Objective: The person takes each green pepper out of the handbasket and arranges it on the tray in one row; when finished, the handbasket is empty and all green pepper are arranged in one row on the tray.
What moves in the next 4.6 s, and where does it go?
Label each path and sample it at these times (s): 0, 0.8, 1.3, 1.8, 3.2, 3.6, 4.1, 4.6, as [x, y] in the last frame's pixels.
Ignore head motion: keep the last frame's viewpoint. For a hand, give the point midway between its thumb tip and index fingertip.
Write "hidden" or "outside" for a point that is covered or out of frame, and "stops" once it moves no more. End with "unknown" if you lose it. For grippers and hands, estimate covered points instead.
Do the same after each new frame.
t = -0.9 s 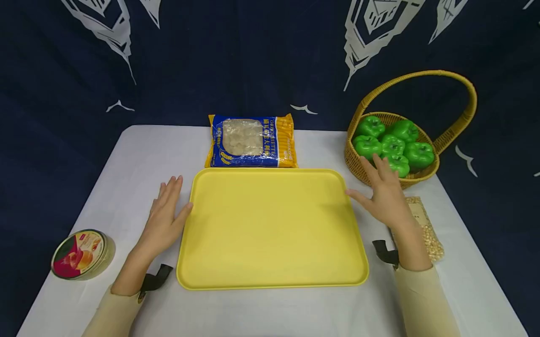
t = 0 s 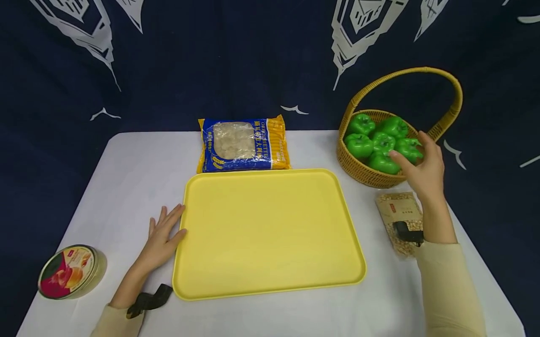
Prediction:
green bell pepper: [384, 162] [384, 162] [384, 162] [384, 162] [396, 152] [363, 151] [271, 174] [206, 201]
right hand: [413, 141] [410, 148] [405, 150] [396, 154] [406, 142] [371, 142] [275, 169] [208, 200]

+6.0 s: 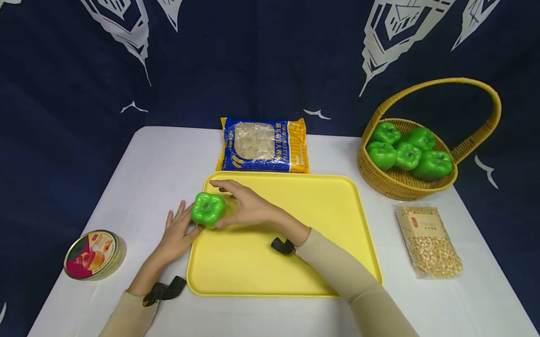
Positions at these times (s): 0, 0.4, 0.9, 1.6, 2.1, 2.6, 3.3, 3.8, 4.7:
green bell pepper: [381, 155] [381, 155] [381, 155] [381, 155] [381, 155] [381, 155] [384, 155] [383, 156] [392, 150]
right hand: [220, 204] [256, 196] [368, 152] [415, 138] [406, 142] [399, 145] [392, 151] [392, 151] [403, 143]

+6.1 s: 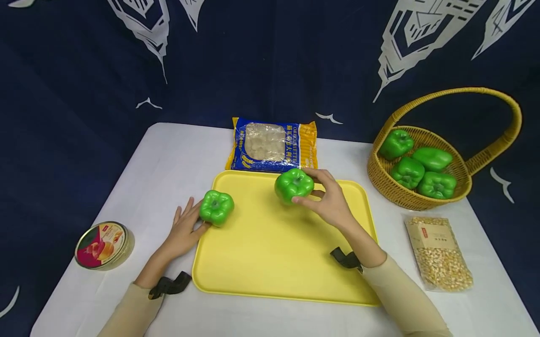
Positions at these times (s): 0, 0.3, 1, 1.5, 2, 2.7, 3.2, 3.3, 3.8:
green bell pepper: [294, 186] [269, 203] [249, 215] stops
right hand: [303, 184] [276, 201] [256, 214] [256, 212] [275, 201] [365, 172] [433, 138] [438, 134] [440, 119]

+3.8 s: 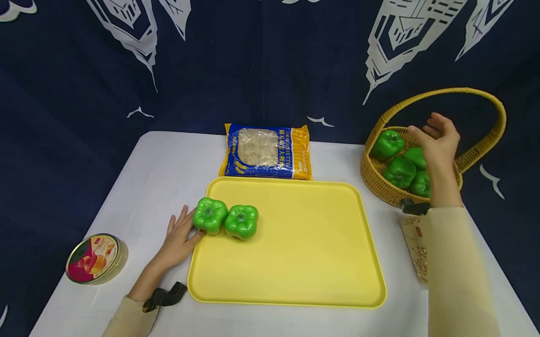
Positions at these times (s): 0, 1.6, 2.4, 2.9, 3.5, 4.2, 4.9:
green bell pepper: [387, 144] [387, 145] [387, 145] [388, 144] [402, 143] [412, 152] [324, 188]
right hand: [427, 119] [406, 133] [400, 140] [401, 139] [415, 139] [430, 149] [338, 188]

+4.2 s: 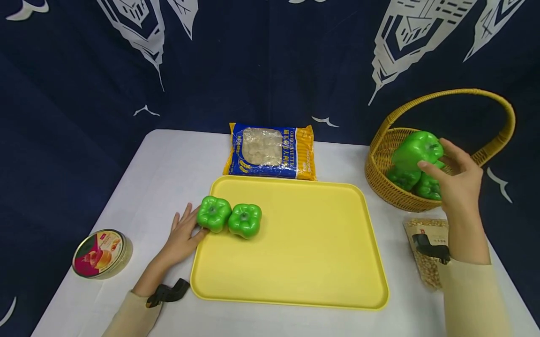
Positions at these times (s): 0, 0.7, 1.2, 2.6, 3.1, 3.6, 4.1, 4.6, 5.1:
green bell pepper: [418, 154] [328, 189] [284, 213] [277, 218] stops
right hand: [436, 151] [342, 189] [296, 212] [288, 218] [294, 214] [329, 198] [419, 147] [432, 145] [422, 153]

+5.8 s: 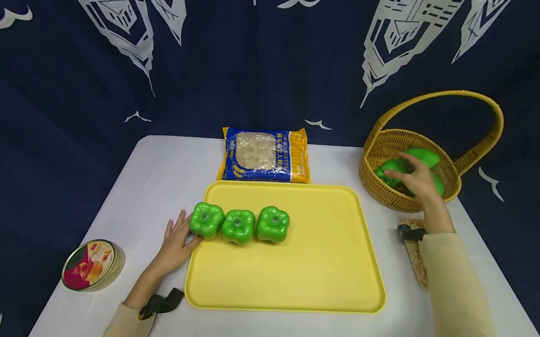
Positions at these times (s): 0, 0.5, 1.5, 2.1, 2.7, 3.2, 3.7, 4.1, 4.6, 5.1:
green bell pepper: [391, 172] [390, 172] [386, 171] [387, 168] [398, 160] [415, 158] [420, 167] [406, 175] [357, 196] [317, 216]
right hand: [396, 160] [391, 167] [393, 170] [397, 165] [409, 151] [427, 152] [434, 161] [419, 170] [367, 192] [324, 213]

